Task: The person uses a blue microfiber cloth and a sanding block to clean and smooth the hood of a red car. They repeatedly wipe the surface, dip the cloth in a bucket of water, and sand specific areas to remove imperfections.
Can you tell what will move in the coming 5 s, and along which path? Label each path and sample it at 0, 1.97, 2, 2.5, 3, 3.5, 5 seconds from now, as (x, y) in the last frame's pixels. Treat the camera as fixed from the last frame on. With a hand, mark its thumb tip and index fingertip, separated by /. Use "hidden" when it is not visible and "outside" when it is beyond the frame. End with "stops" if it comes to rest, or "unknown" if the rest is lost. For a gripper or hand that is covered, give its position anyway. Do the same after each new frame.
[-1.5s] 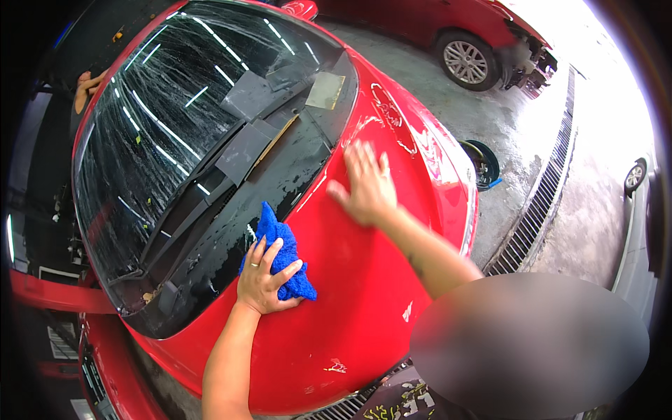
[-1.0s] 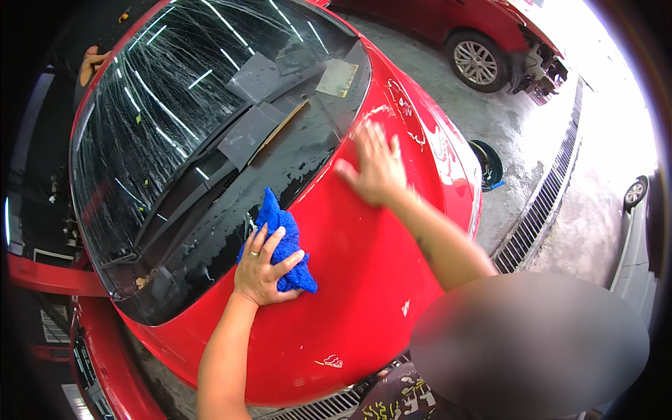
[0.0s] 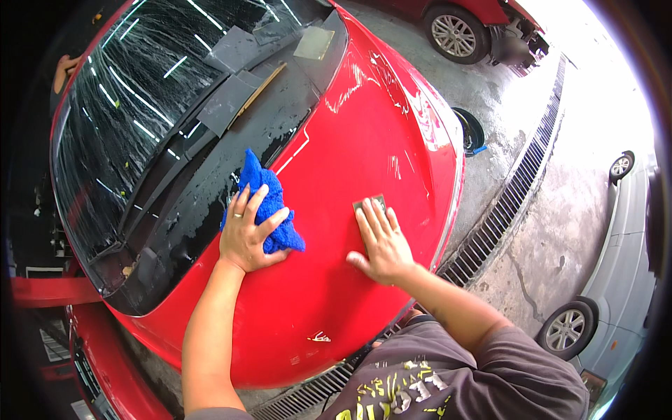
blue microfiber cloth: (262, 205) (263, 208) (265, 205) (283, 200) stops
gray sanding block: (371, 209) hidden hidden (418, 172) (423, 216) (434, 233) (407, 219)
left hand: (288, 246)/(286, 211) (284, 240)/(285, 206) (282, 240)/(283, 207) (300, 225)/(304, 196) (295, 221)/(297, 191) (292, 220)/(296, 192) (291, 224)/(293, 193)
right hand: (347, 258)/(361, 211) (332, 155)/(360, 119) (329, 182)/(357, 142) (386, 165)/(418, 144) (400, 208)/(426, 189) (412, 223)/(439, 208) (377, 225)/(407, 199)

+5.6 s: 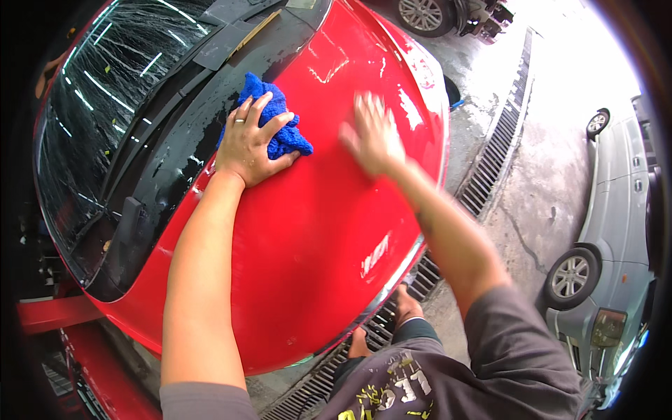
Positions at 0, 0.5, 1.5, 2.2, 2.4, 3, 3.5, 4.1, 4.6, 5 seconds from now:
blue microfiber cloth: (267, 119) (306, 115) (319, 159) (401, 83) (402, 87) (401, 82) (400, 86) (397, 89) (405, 85) (403, 83)
gray sanding block: (388, 176) (366, 225) (358, 237) (368, 249) (347, 202) (372, 254) (263, 101) (260, 105) (307, 151) (374, 263)
left hand: (291, 151)/(291, 113) (329, 101)/(312, 100) (368, 259)/(370, 234) (394, 255)/(365, 242) (378, 209)/(338, 195) (399, 261)/(368, 248) (303, 109)/(253, 95) (297, 112)/(249, 96) (340, 171)/(297, 141) (401, 278)/(369, 261)
right hand: (339, 130)/(362, 98) (384, 155)/(375, 130) (323, 178)/(312, 163) (394, 90)/(400, 77) (397, 97)/(401, 82) (393, 87)/(400, 71) (393, 95)/(398, 76) (390, 97)/(395, 77) (397, 95)/(403, 77) (394, 92)/(400, 75)

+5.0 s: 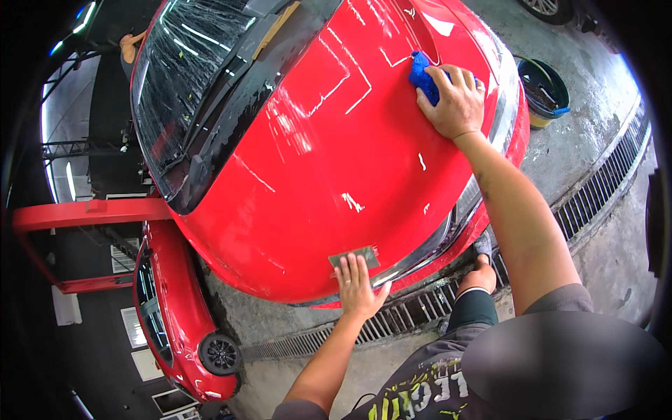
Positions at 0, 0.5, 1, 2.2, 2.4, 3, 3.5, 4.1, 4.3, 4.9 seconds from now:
blue microfiber cloth: (433, 80) (438, 81) (428, 86) (421, 88) (433, 79) (442, 75) (419, 65) (352, 70) (446, 69) (450, 73)
gray sanding block: (354, 260) (346, 200) (307, 84) (297, 77) (356, 249) (344, 153) (319, 65) (344, 168) (351, 201) (365, 251)
left hand: (386, 284)/(356, 257) (385, 222)/(348, 190) (345, 94)/(306, 73) (333, 86)/(296, 68) (386, 260)/(357, 230) (387, 176)/(346, 140) (356, 79)/(319, 55) unknown
right hand: (421, 91)/(429, 70) (428, 91)/(433, 71) (418, 97)/(422, 76) (411, 100)/(416, 80) (424, 90)/(429, 71) (433, 86)/(435, 65) (393, 80)/(393, 60) (326, 95)/(321, 78) (424, 75)/(433, 61) (429, 73)/(437, 60)

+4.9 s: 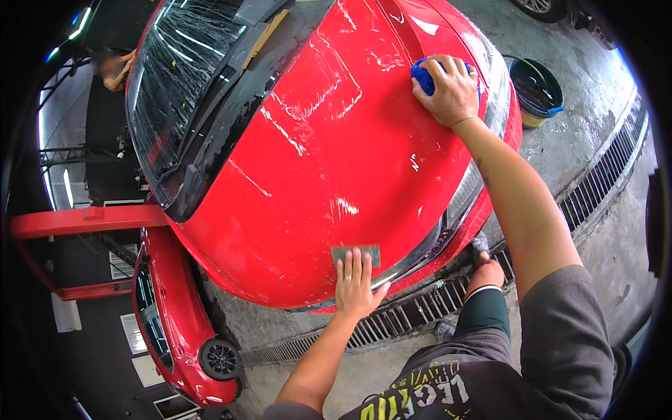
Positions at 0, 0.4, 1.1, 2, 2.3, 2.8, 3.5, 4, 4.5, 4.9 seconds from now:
blue microfiber cloth: (439, 79) (436, 87) (432, 87) (445, 84) (443, 81) (442, 77) (438, 75) (460, 75) (452, 76) (448, 66)
gray sanding block: (356, 258) (329, 55) (306, 62) (365, 90) (361, 203) (365, 177) (370, 220) (374, 119) (351, 64) (356, 189)
left hand: (386, 284)/(365, 253) (371, 76)/(334, 43) (346, 75)/(305, 50) (401, 113)/(372, 80) (394, 232)/(368, 194) (403, 205)/(372, 170) (401, 252)/(381, 213) (420, 146)/(391, 103) (401, 88)/(369, 49) (406, 214)/(365, 178)
right hand: (417, 80)/(425, 66) (413, 91)/(421, 78) (408, 93)/(415, 78) (419, 89)/(428, 75) (419, 84)/(428, 71) (416, 80)/(422, 59) (408, 78)/(420, 64) (431, 64)/(447, 57) (427, 69)/(442, 63) (424, 65)/(437, 55)

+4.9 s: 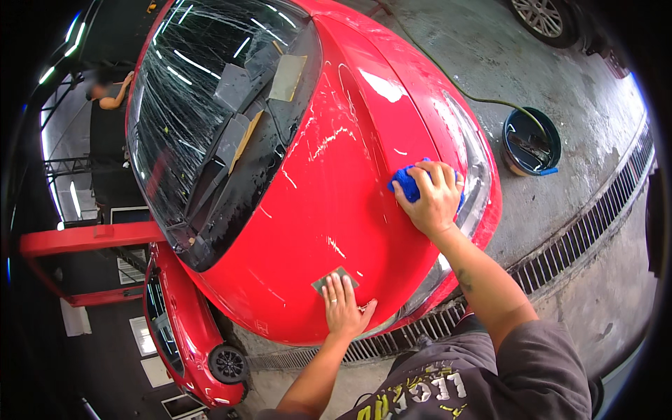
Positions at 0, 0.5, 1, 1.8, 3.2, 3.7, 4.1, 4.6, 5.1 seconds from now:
blue microfiber cloth: (422, 185) (427, 182) (427, 186) (422, 188) (431, 158) (428, 165) (436, 165) (426, 167) (430, 162)
gray sanding block: (335, 283) (332, 245) (344, 156) (319, 138) (347, 132) (369, 195) (366, 141) (350, 238) (362, 267)
left hand: (373, 302)/(342, 276) (372, 269)/(343, 234) (385, 170)/(353, 141) (360, 155)/(327, 119) (392, 147)/(353, 119) (411, 215)/(379, 186) (407, 148)/(370, 129) (392, 259)/(357, 227) (400, 286)/(372, 256)
right hand: (398, 182)/(412, 173) (402, 185)/(415, 173) (403, 186)/(415, 173) (397, 187)/(410, 174) (404, 161)/(417, 145) (406, 172)/(415, 156) (411, 174)/(419, 157) (408, 174)/(416, 157) (408, 167)/(413, 149)

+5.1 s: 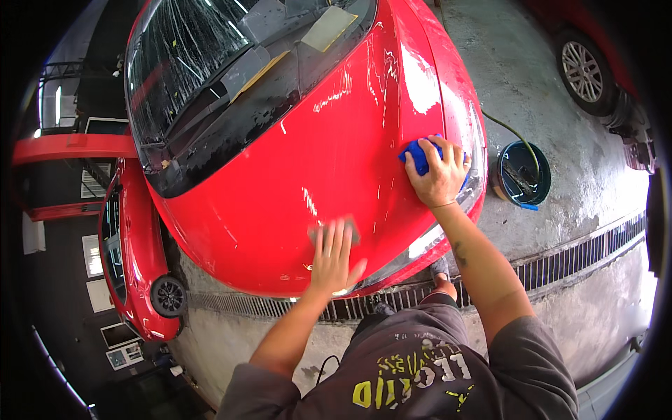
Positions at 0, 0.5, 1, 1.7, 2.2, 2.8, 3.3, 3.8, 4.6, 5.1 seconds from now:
blue microfiber cloth: (430, 159) (436, 159) (297, 250) (374, 213) (373, 205) (361, 216) (371, 214) (365, 211) (373, 213) (363, 213)
gray sanding block: (334, 234) (356, 215) (303, 287) (254, 235) (255, 234) (220, 189) (271, 249) (287, 293) (241, 226) (288, 288)
left hand: (365, 262)/(346, 227) (385, 251)/(371, 211) (320, 305)/(308, 286) (282, 245)/(256, 223) (287, 247)/(259, 222) (248, 193)/(221, 171) (302, 266)/(274, 240) (311, 307)/(289, 285) (268, 235)/(241, 214) (316, 304)/(292, 284)
right hand: (408, 155)/(420, 142) (414, 144)/(438, 139) (283, 252)/(284, 246) (363, 206)/(368, 206) (356, 200)/(366, 196) (342, 211)/(351, 207) (352, 208)/(361, 203) (346, 205)/(354, 201) (355, 206)/(363, 202) (345, 207)/(353, 202)

